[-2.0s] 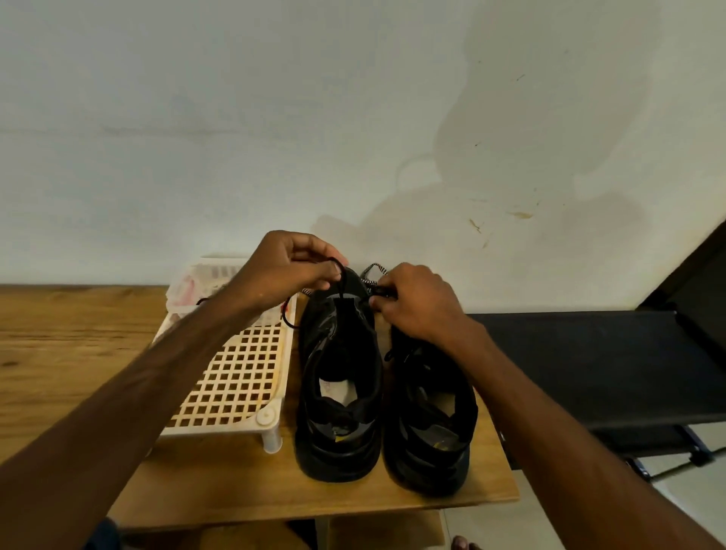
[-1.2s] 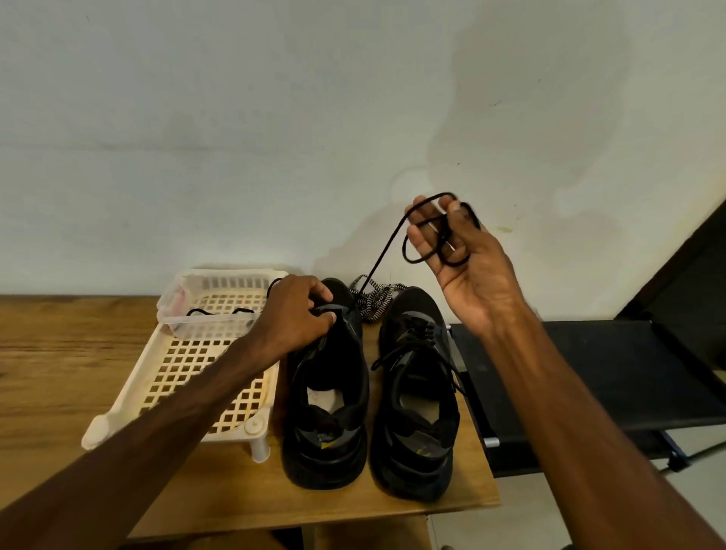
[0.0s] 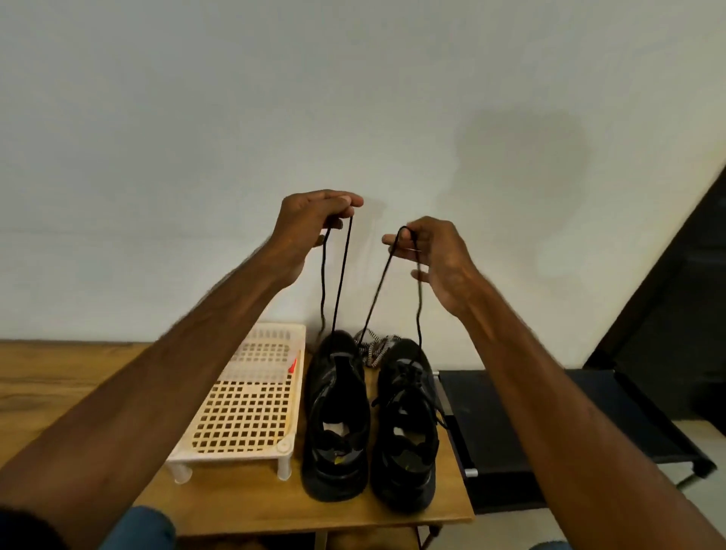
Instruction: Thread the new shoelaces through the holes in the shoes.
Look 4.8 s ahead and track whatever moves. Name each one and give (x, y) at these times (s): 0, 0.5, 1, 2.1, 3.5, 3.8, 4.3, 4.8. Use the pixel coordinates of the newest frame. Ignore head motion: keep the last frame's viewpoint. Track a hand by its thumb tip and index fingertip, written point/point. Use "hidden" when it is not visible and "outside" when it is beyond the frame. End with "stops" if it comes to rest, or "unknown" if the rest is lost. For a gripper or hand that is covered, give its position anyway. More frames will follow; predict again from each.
black shoelace: (354, 278) (370, 213) (373, 170) (372, 153) (358, 343) (350, 354) (350, 356) (357, 374)
left hand: (346, 204)/(361, 204) (385, 47)/(390, 52) outside outside (329, 358)/(332, 350) (327, 352)/(327, 352) (322, 354)/(328, 345) (344, 358)/(328, 357)
right hand: (410, 229)/(405, 241) (425, 26)/(401, 49) outside outside (365, 342)/(359, 349) (356, 342)/(351, 347) (355, 343)/(350, 347) (375, 334)/(369, 331)

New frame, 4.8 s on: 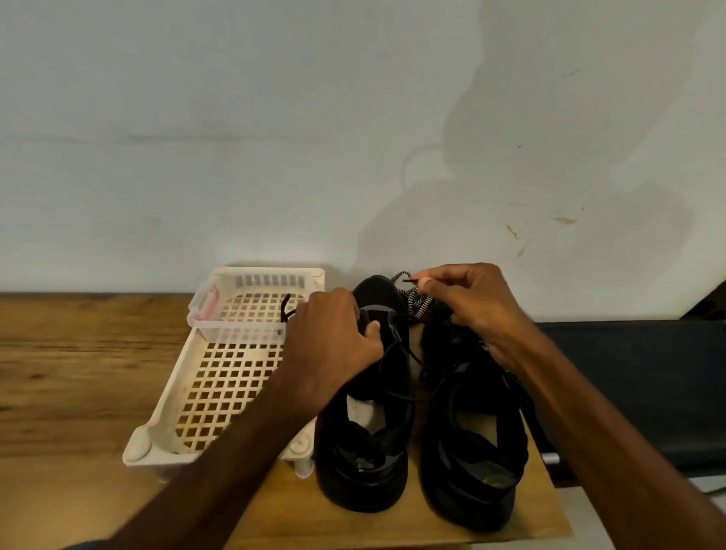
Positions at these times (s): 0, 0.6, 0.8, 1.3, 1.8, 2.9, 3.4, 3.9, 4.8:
black shoelace: (399, 338) (397, 326) (398, 325) (369, 325) (365, 325) (343, 298) (423, 257) (396, 296) (320, 312)
left hand: (379, 316)/(357, 313) (365, 316)/(358, 309) (362, 319)/(357, 318) (360, 317)/(358, 313) (357, 312)/(355, 305) (316, 267)/(326, 273) (343, 308)/(354, 299) (336, 282)/(340, 290) (347, 288)/(351, 294)
right hand: (424, 282)/(416, 277) (400, 304)/(392, 304) (393, 297)/(390, 301) (377, 321)/(370, 323) (377, 325)/(371, 330) (384, 321)/(377, 324) (470, 233)/(451, 235) (397, 291)/(396, 299) (377, 340)/(383, 310)

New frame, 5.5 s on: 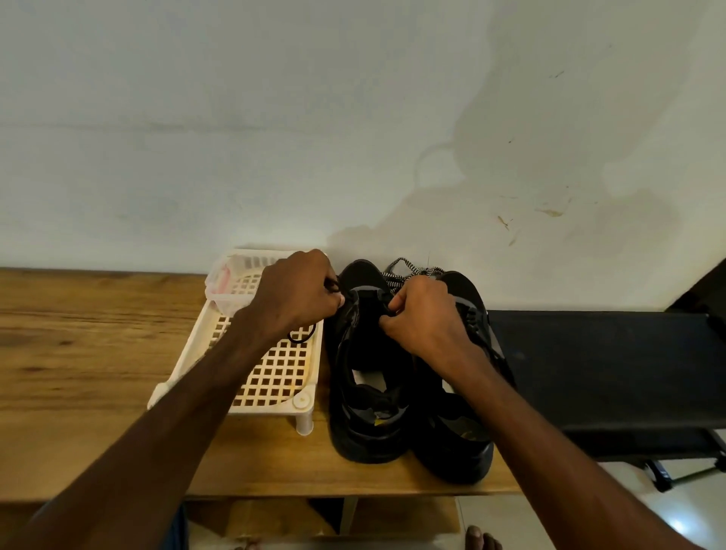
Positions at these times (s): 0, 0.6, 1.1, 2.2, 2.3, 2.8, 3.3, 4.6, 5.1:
black shoelace: (312, 318) (304, 323) (295, 345) (323, 277) (392, 268) (377, 264) (339, 269) (371, 305) (379, 305)
left hand: (343, 290)/(336, 288) (341, 245)/(340, 280) (334, 274)/(322, 279) (314, 226)/(286, 237) (359, 236)/(348, 220) (336, 242)/(345, 254) (312, 242)/(314, 241) (372, 301)/(372, 300) (367, 306)/(372, 304)
right hand: (385, 318)/(392, 317) (387, 319)/(393, 308) (390, 318)/(396, 315) (423, 252)/(407, 272) (415, 260)/(395, 281) (430, 288)/(422, 288) (429, 292)/(427, 294) (383, 312)/(380, 302) (390, 312)/(382, 292)

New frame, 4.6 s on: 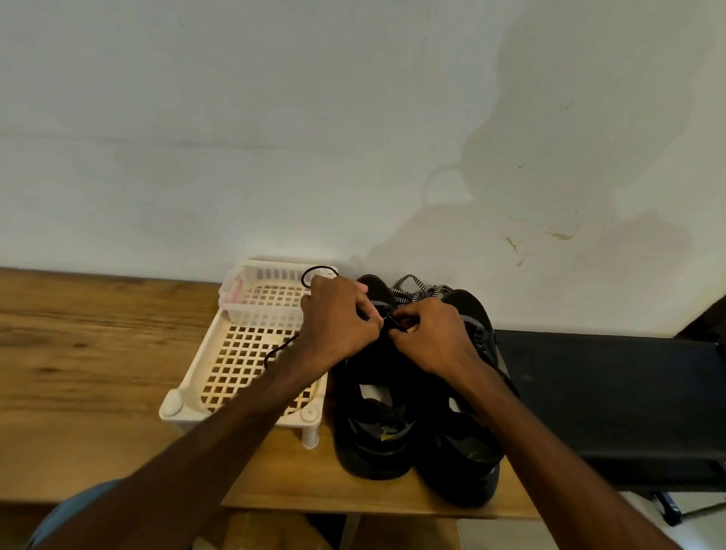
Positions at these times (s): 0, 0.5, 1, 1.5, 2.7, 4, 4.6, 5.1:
black shoelace: (380, 321) (388, 321) (392, 320) (391, 320) (392, 315) (427, 275) (375, 293) (372, 310)
left hand: (381, 317)/(381, 315) (376, 322)/(380, 319) (377, 320)/(382, 317) (380, 320)/(385, 310) (381, 331)/(386, 321) (344, 266)/(340, 267) (377, 286)/(381, 277) (360, 297)/(363, 297)
right hand: (392, 328)/(389, 318) (398, 329)/(390, 308) (400, 330)/(391, 309) (397, 340)/(395, 311) (402, 315)/(395, 312) (464, 231)/(458, 236) (414, 315)/(409, 324) (449, 258)/(439, 254)

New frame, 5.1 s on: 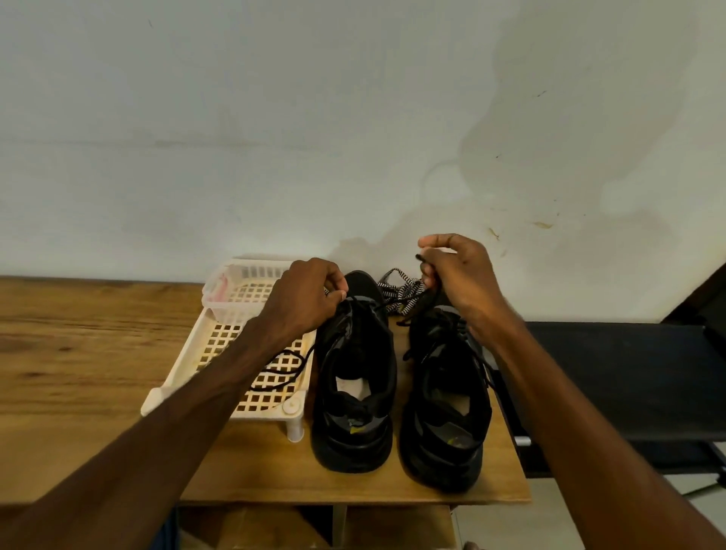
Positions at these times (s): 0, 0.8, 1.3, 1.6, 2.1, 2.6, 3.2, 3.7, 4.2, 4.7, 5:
black shoelace: (354, 304) (371, 306) (420, 279) (385, 279) (341, 271) (362, 291) (363, 291) (367, 293) (376, 301) (357, 317) (366, 314)
left hand: (342, 291)/(345, 291) (362, 308)/(358, 300) (407, 275)/(421, 301) (335, 245)/(328, 274) (317, 259)/(329, 254) (356, 288)/(363, 291) (338, 276)/(336, 272) (362, 282)/(357, 282) (369, 293)/(351, 296) (360, 327)/(349, 310) (340, 320)/(346, 310)
right hand: (427, 249)/(417, 246) (408, 272)/(417, 305) (436, 227)/(422, 218) (450, 255)/(437, 250) (430, 277)/(424, 291) (366, 298)/(361, 288) (402, 283)/(405, 299) (372, 290)/(364, 286) (384, 298)/(379, 293) (365, 316)/(360, 316) (377, 316)/(370, 315)

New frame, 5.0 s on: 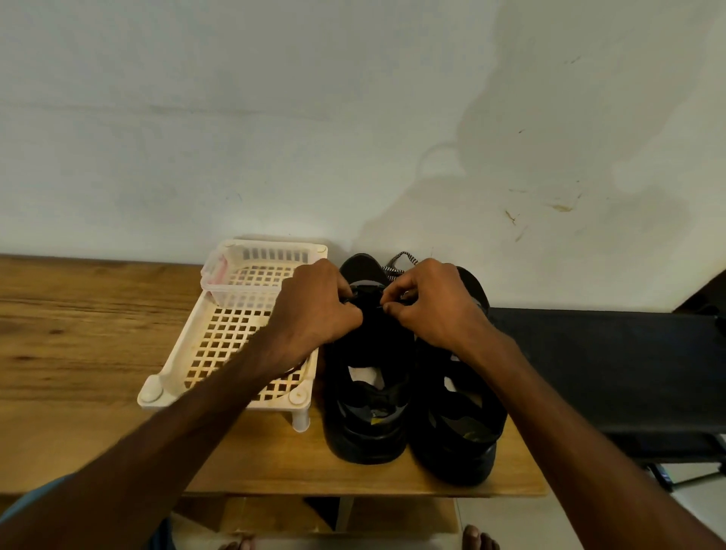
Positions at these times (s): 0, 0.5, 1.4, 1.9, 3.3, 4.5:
black shoelace: (378, 299) (385, 299) (355, 301) (356, 302) (374, 277) (369, 288)
left hand: (350, 306)/(356, 295) (341, 305)/(351, 290) (343, 304)/(351, 292) (350, 304)/(355, 292) (345, 270)/(349, 254) (350, 294)/(349, 297)
right hand: (389, 302)/(381, 301) (397, 302)/(391, 300) (370, 294)/(366, 296) (356, 298)/(363, 303) (404, 253)/(401, 253) (403, 254)/(409, 262)

